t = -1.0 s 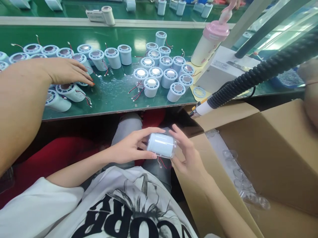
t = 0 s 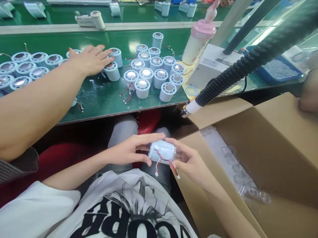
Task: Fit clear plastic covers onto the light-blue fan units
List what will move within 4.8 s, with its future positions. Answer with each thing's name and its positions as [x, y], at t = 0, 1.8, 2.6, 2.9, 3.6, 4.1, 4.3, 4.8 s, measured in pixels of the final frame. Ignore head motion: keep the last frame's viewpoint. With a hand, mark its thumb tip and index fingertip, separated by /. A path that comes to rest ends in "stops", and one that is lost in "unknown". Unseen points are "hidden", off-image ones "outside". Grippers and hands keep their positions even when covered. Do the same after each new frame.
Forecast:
light-blue fan unit: [162, 152] [171, 33] stops
clear plastic cover: [165, 153] [171, 36] stops
light-blue fan unit: [142, 89] [139, 82] [142, 148] [148, 141] [152, 145] [152, 150] stops
clear plastic cover: hidden hidden [161, 136] [158, 142] [157, 146] [157, 150] stops
left hand: [153, 164]/[167, 135] [153, 89]/[136, 79] [152, 140]/[153, 143] [154, 156]/[155, 134] [150, 155]/[158, 131] [147, 167]/[159, 136] stops

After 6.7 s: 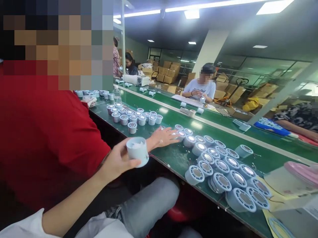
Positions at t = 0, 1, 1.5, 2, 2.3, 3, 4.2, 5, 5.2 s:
clear plastic cover: hidden hidden hidden outside [187, 222] [183, 224] [184, 232] stops
light-blue fan unit: hidden [182, 152] [182, 152] [172, 173] [163, 191] [173, 224] [176, 235] [176, 237] [177, 233]
left hand: [144, 165]/[147, 145] [146, 139]/[151, 137] [126, 109]/[140, 111] unknown

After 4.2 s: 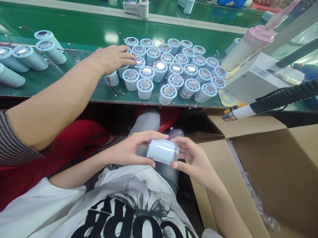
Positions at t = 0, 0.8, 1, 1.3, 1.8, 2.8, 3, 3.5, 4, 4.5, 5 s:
clear plastic cover: [166, 152] [167, 153] [167, 151] [176, 140] [208, 126] [214, 146] [213, 147] [212, 147] [212, 150] stops
light-blue fan unit: [161, 151] [162, 152] [161, 149] [169, 138] [197, 120] [184, 135] [182, 137] [182, 137] [181, 140] [181, 141] [180, 143]
left hand: [155, 167]/[169, 137] [153, 168]/[167, 139] [154, 165]/[166, 135] [167, 148]/[178, 124] [202, 125]/[210, 115] [191, 144]/[215, 142] [190, 146]/[210, 144] [188, 145]/[211, 141] [184, 148]/[208, 147] [186, 151]/[206, 148] [185, 152]/[204, 149]
right hand: [171, 164]/[171, 143] [176, 141]/[164, 150] [174, 136]/[161, 152] [184, 131]/[170, 141] [218, 120]/[204, 126] [226, 132]/[208, 145] [224, 133]/[207, 146] [223, 133]/[205, 146] [222, 134]/[204, 148] [221, 134]/[203, 149] [223, 136]/[202, 150]

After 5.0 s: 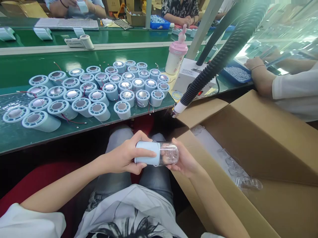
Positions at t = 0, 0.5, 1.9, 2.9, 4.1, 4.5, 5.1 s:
clear plastic cover: [169, 153] [168, 155] [137, 163] [169, 137] [79, 45] [80, 57] [82, 82]
light-blue fan unit: [148, 153] [147, 156] [133, 162] [167, 136] [77, 43] [78, 55] [81, 80]
light-blue fan unit: [122, 110] [122, 110] [122, 110] [122, 110] [122, 110] [122, 110] [122, 123]
left hand: [145, 164]/[155, 156] [146, 167]/[155, 150] [137, 178]/[148, 143] [155, 145]/[166, 125] [85, 58]/[75, 34] [100, 67]/[90, 72] [118, 119]/[123, 120]
right hand: [171, 136]/[163, 154] [170, 137]/[162, 155] [157, 177]/[155, 155] [167, 144]/[165, 129] unknown

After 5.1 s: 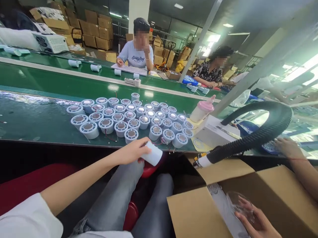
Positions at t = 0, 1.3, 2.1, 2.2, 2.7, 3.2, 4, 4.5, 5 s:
light-blue fan unit: [152, 153] [151, 190] [151, 200] [150, 201] [150, 200] [150, 201] [152, 199] [177, 176] [188, 170]
clear plastic cover: [240, 207] [156, 192] [156, 201] [155, 202] [156, 203] [156, 204] [155, 201] [179, 178] [189, 172]
left hand: [153, 150]/[152, 150] [149, 198]/[155, 175] [143, 222]/[159, 182] [142, 223]/[159, 183] [140, 223]/[157, 184] [139, 224]/[158, 186] [141, 219]/[158, 181] [172, 182]/[186, 166] [182, 173]/[195, 163]
right hand: [234, 210]/[235, 204] [157, 209]/[156, 190] [159, 217]/[161, 190] [159, 214]/[160, 191] [163, 195]/[158, 193] [164, 183]/[150, 210] [157, 220]/[159, 190] [178, 189]/[184, 178] [187, 181]/[192, 170]

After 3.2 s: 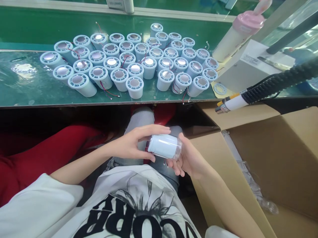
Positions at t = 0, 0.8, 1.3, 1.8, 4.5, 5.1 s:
light-blue fan unit: [163, 146] [165, 145] [189, 123] [201, 116] [198, 23] [198, 23]
clear plastic cover: [168, 147] [168, 145] [190, 125] [203, 118] [198, 26] [198, 26]
light-blue fan unit: [135, 87] [135, 87] [135, 87] [135, 87] [145, 101] [159, 128]
clear plastic cover: hidden hidden hidden hidden [237, 137] [170, 131]
left hand: [154, 163]/[170, 132] [155, 160]/[170, 128] [184, 129]/[201, 113] [195, 120]/[212, 108] [147, 102]/[144, 94] [165, 138]/[166, 122]
right hand: [175, 131]/[163, 152] [171, 159]/[172, 136] [190, 134]/[196, 125] [200, 127]/[205, 117] [237, 139]/[218, 133] [169, 136]/[171, 140]

